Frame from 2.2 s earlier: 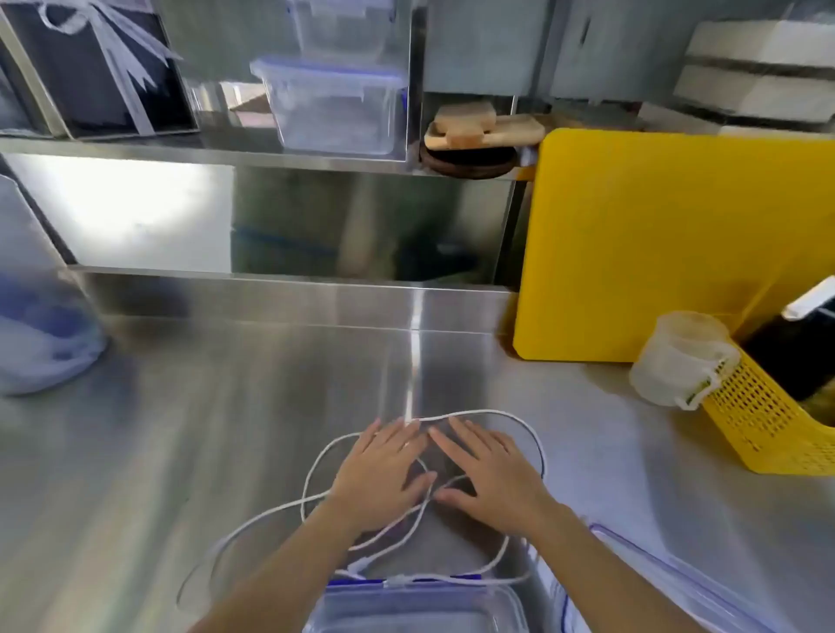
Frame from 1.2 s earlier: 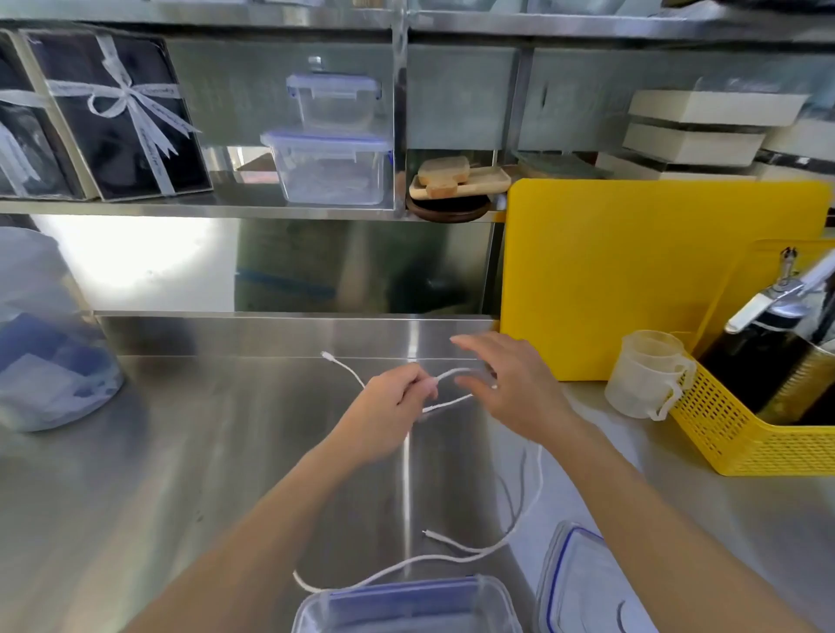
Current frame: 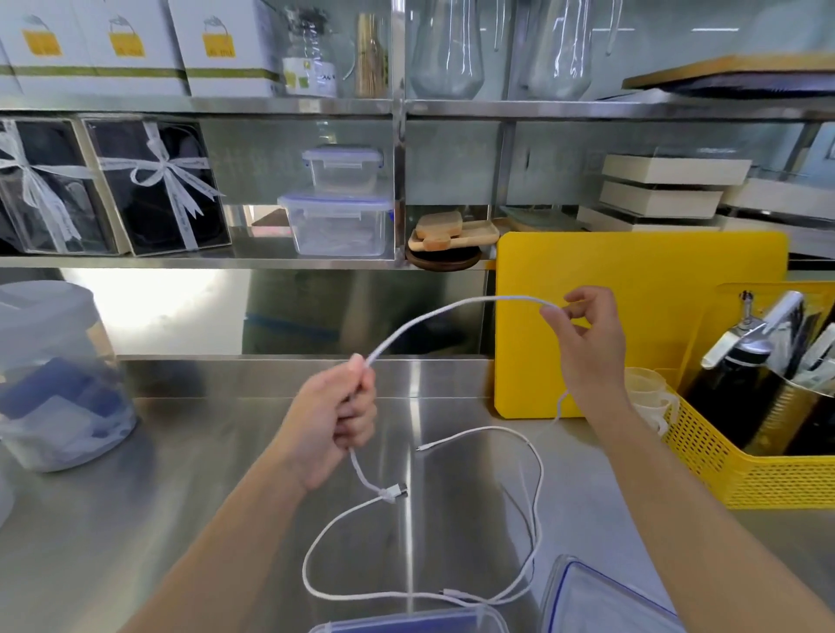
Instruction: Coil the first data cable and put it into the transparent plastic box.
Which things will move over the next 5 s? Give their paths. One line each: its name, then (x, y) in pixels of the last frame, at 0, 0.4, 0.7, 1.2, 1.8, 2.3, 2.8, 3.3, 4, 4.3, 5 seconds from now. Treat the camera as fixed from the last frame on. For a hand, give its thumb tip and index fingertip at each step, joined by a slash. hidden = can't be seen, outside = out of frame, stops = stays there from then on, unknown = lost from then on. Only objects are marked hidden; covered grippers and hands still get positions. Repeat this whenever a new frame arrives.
white data cable with slim plugs: (522, 299) (493, 375) (392, 514) (401, 414) (381, 343) (340, 331) (349, 453) (389, 420) (389, 438) (374, 410) (315, 521)
left hand: (364, 360)/(367, 391) (325, 366)/(330, 383) (350, 373)/(362, 389) (387, 410)/(395, 436) (313, 348)/(321, 375) (242, 319)/(247, 332) (346, 371)/(363, 393) (380, 394)/(390, 433) (369, 415)/(338, 473) (305, 389)/(292, 445) (320, 386)/(336, 446)
right hand: (543, 301)/(561, 297) (529, 366)/(535, 376) (414, 506)/(428, 502) (400, 392)/(409, 409) (457, 369)/(464, 368) (466, 388)/(468, 399) (400, 452)/(400, 460) (384, 397)/(407, 384) (437, 358)/(451, 343) (492, 358)/(483, 341) (376, 617)/(376, 622)

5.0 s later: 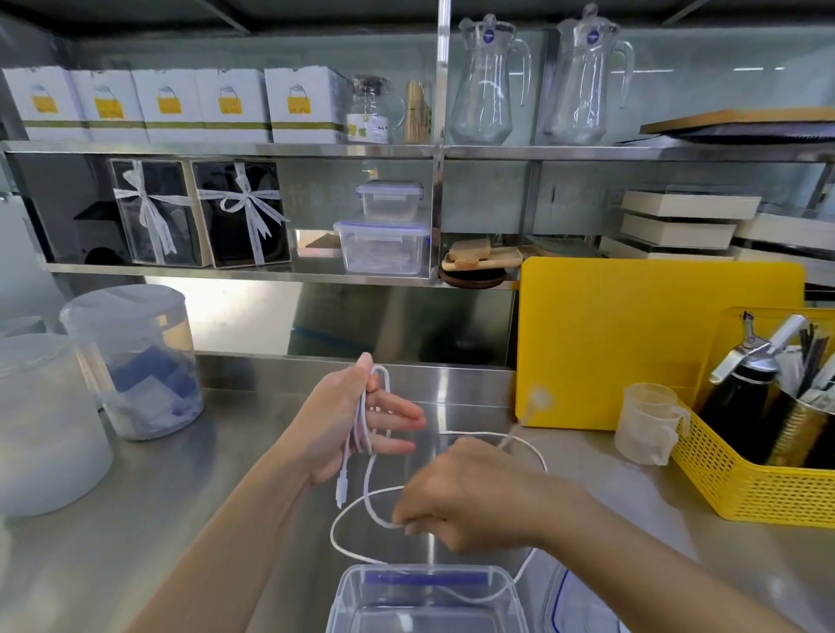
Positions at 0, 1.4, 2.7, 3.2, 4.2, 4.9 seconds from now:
white data cable with slim plugs: (368, 444) (445, 419) (480, 431) (479, 450) (457, 461) (433, 457)
left hand: (375, 352)/(385, 394) (415, 384)/(434, 392) (453, 387)/(475, 402) (450, 422)/(446, 450) (465, 437)/(455, 452) (426, 435)/(414, 450)
right hand: (408, 513)/(408, 521) (489, 356)/(483, 372) (484, 403)/(477, 423) (491, 414)/(494, 441) (465, 428)/(468, 449) (455, 459)/(457, 463)

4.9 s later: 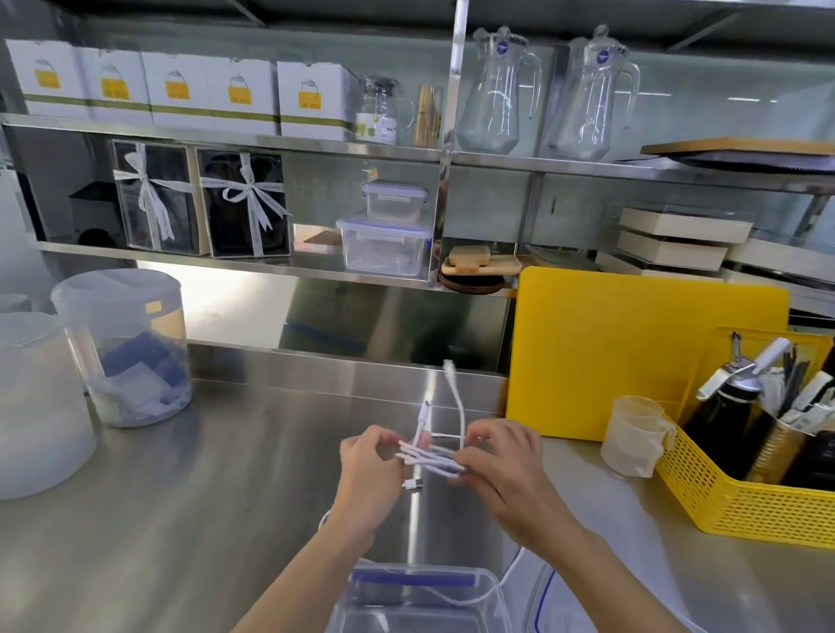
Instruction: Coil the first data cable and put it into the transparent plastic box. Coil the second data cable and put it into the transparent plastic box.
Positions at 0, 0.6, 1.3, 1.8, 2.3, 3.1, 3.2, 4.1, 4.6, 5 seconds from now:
white data cable with slim plugs: (431, 457) (434, 477) (456, 531) (456, 539) (447, 549) outside outside (382, 627) stops
white data cable with wide USB plug: (463, 602) (463, 602) (463, 602) (463, 602) (463, 602) (463, 602) (463, 602) (463, 602) (462, 554) (442, 489)
left hand: (424, 435)/(410, 450) (412, 479)/(423, 488) (425, 505)/(438, 487) (437, 504)/(456, 515) (429, 523)/(444, 530) (371, 592)/(379, 570) (367, 601)/(376, 578) (390, 537)/(383, 531) (339, 546)/(335, 549) (364, 466)/(360, 489)
right hand: (453, 459)/(453, 464) (473, 479)/(449, 466) (459, 498)/(456, 499) (454, 510)/(453, 511) (438, 516)/(457, 513) (403, 598)/(407, 599) (401, 600)/(403, 603) (392, 564)/(392, 554) (360, 555)/(363, 561) (414, 443)/(410, 449)

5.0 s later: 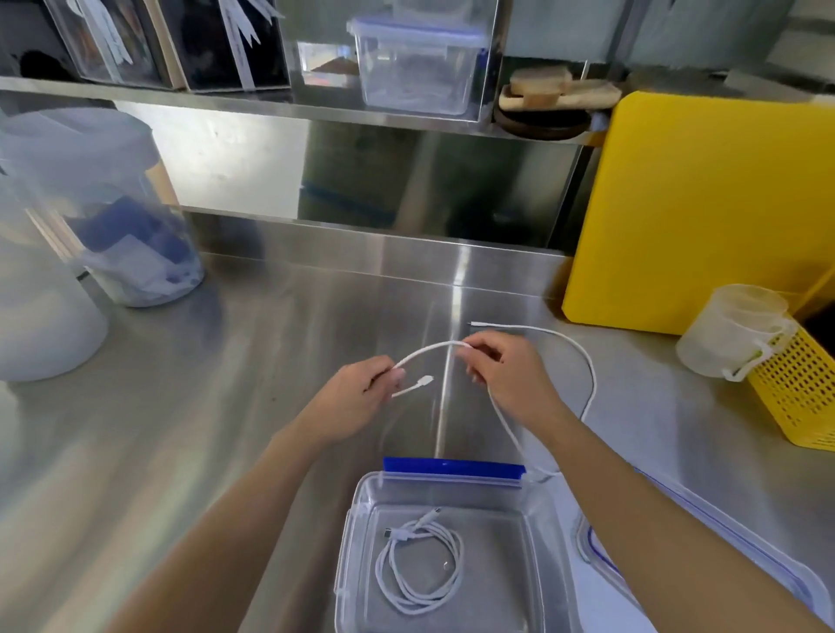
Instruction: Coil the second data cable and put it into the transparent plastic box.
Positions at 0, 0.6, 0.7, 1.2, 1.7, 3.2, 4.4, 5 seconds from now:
white data cable with wide USB plug: (511, 437) (557, 281) (565, 272) (540, 298) (458, 386) (469, 286) (481, 378) (467, 374)
left hand: (397, 369)/(393, 395) (439, 327)/(434, 362) (431, 319)/(426, 355) (306, 247)/(325, 266) (414, 291)/(436, 323) (386, 272)/(375, 313) (456, 284)/(487, 359) (425, 336)/(448, 400)
right hand: (460, 346)/(453, 353) (529, 274)/(560, 266) (545, 264)/(583, 247) (552, 324)/(545, 310) (485, 345)/(481, 347) (581, 308)/(595, 289) (457, 338)/(485, 339) (573, 244)/(576, 252)

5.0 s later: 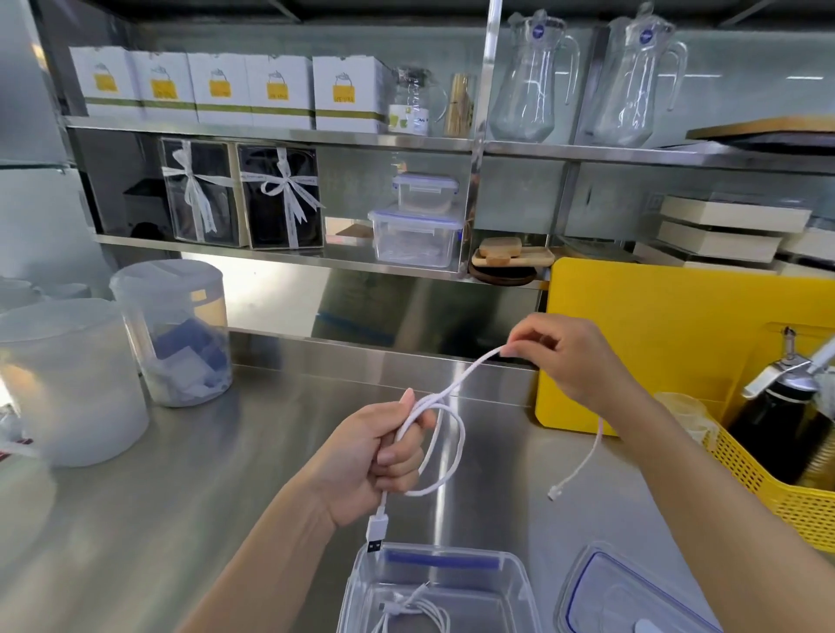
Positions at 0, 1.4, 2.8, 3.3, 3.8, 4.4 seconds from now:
white data cable with wide USB plug: (440, 418) (416, 460) (427, 445) (437, 453) (446, 459) (441, 445)
left hand: (415, 391)/(427, 426) (418, 382)/(425, 432) (415, 408)/(425, 419) (421, 421)/(434, 435) (429, 417)/(442, 425) (426, 398)/(441, 411)
right hand: (500, 346)/(502, 351) (419, 406)/(417, 427) (476, 393)/(459, 381) (473, 406)/(461, 397) (443, 449)/(451, 410) (437, 447)/(447, 459)

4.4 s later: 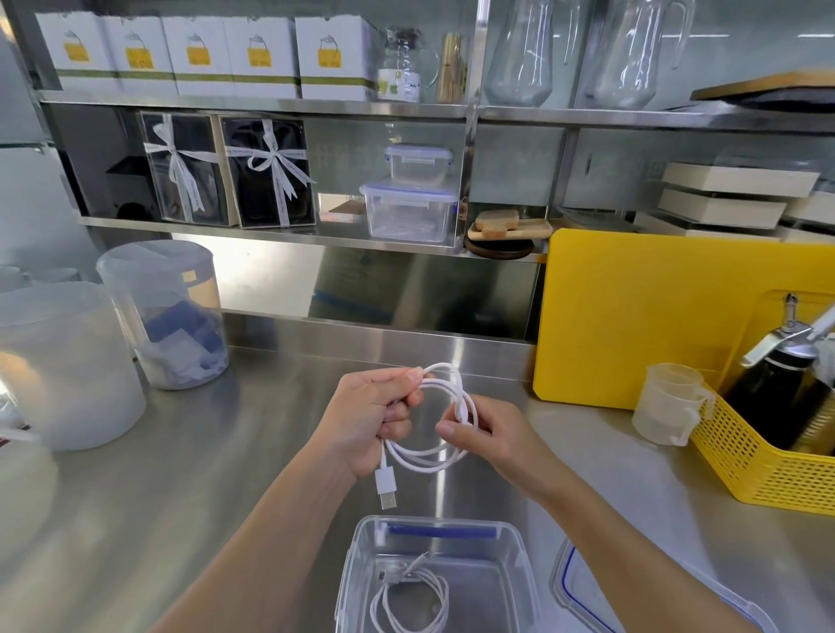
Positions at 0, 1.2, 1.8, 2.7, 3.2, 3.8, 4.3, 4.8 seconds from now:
white data cable with wide USB plug: (434, 420) (446, 429) (441, 464) (454, 465) (461, 444) (456, 469) (479, 490) (480, 488)
left hand: (419, 373)/(434, 386) (409, 404)/(418, 433) (372, 393)/(388, 410) (425, 431)/(414, 413) (449, 473)/(468, 455) (438, 451)/(453, 466) (457, 455)/(466, 482) (466, 445)/(487, 467)
right hand: (431, 422)/(441, 433) (462, 390)/(450, 403) (445, 423)/(444, 453) (456, 425)/(452, 437) (477, 444)/(464, 439) (466, 469)/(469, 418) (484, 466)/(486, 465) (495, 447)/(488, 456)

